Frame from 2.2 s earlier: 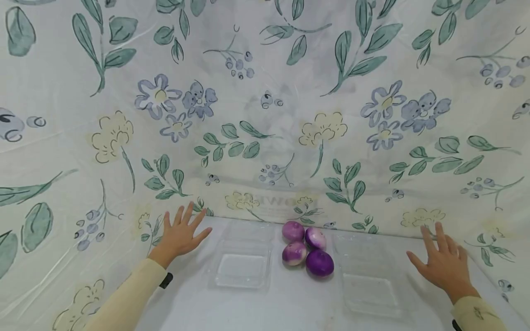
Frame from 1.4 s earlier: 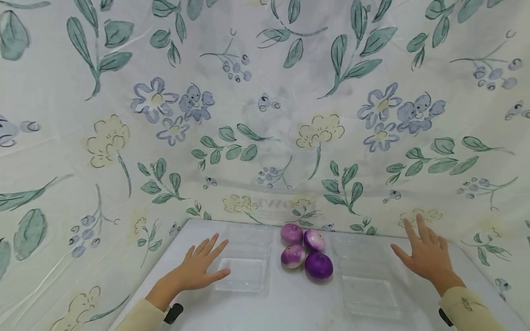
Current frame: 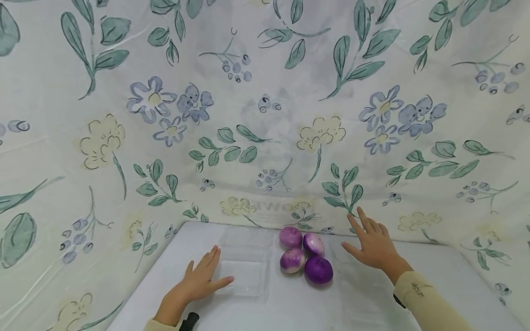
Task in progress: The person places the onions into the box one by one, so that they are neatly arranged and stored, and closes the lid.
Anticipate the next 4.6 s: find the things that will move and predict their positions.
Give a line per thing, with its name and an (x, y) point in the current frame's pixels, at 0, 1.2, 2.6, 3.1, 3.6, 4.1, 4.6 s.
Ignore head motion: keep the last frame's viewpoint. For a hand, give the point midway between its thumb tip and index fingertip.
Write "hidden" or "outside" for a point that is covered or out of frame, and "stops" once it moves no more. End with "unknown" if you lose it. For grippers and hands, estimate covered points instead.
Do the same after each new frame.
purple and white onion: (292, 261) (292, 261) (291, 260) (289, 263) (283, 265) (284, 259) (286, 253)
right hand: (331, 228) (285, 242) (270, 253) (269, 260) (264, 266) (265, 260) (263, 254)

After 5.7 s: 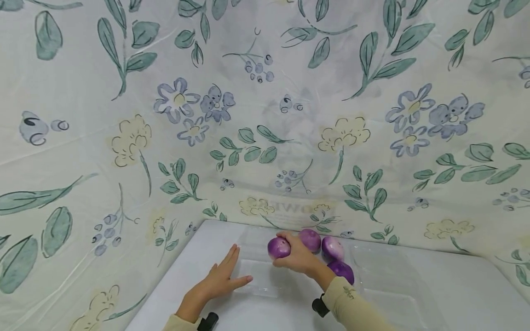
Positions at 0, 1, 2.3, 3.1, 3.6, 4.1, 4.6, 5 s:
purple and white onion: (279, 248) (255, 258) (246, 263) (246, 263) (251, 266) (251, 270) stops
right hand: (262, 248) (239, 257) (230, 261) (230, 263) (235, 262) (237, 260) (239, 252) (246, 245)

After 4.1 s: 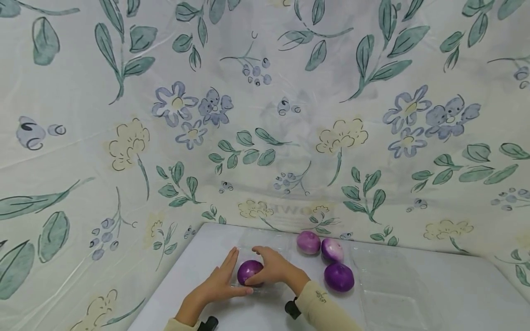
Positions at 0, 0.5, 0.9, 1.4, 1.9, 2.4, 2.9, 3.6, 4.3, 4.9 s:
right hand: (236, 263) (238, 255) (245, 248) (257, 238) (269, 232) (279, 232) (283, 229) (286, 238) (287, 242) (285, 251)

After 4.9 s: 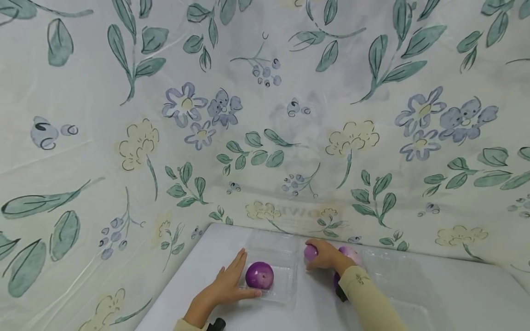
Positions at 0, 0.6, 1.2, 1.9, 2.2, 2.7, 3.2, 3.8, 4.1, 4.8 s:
light purple onion: (312, 253) (309, 258) (308, 260) (314, 257) (317, 259) (310, 257) (300, 259) (296, 260) (295, 261) (285, 265)
right hand: (292, 254) (287, 258) (289, 260) (292, 258) (293, 260) (287, 257) (278, 258) (274, 259) (273, 260) (267, 263)

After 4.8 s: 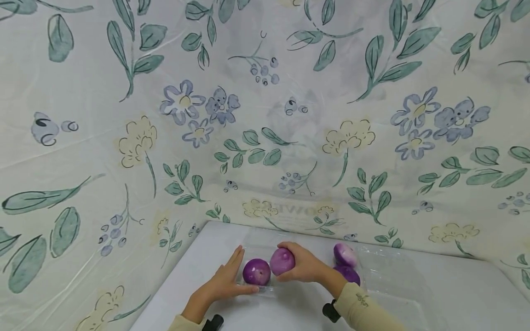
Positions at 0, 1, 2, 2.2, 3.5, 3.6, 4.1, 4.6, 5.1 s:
light purple onion: (282, 262) (274, 269) (270, 271) (270, 271) (277, 277) stops
right hand: (265, 260) (254, 266) (253, 268) (253, 268) (273, 243) (275, 241) (284, 242) (285, 244) (288, 243)

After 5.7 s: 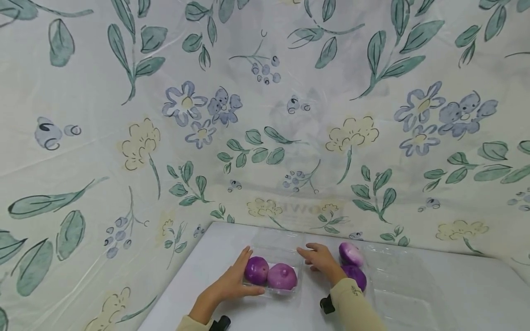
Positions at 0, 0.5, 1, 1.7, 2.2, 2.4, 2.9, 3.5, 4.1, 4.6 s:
right hand: (290, 245) (287, 246) (287, 245) (286, 244) (287, 245) (287, 246) (288, 249) (287, 252) stops

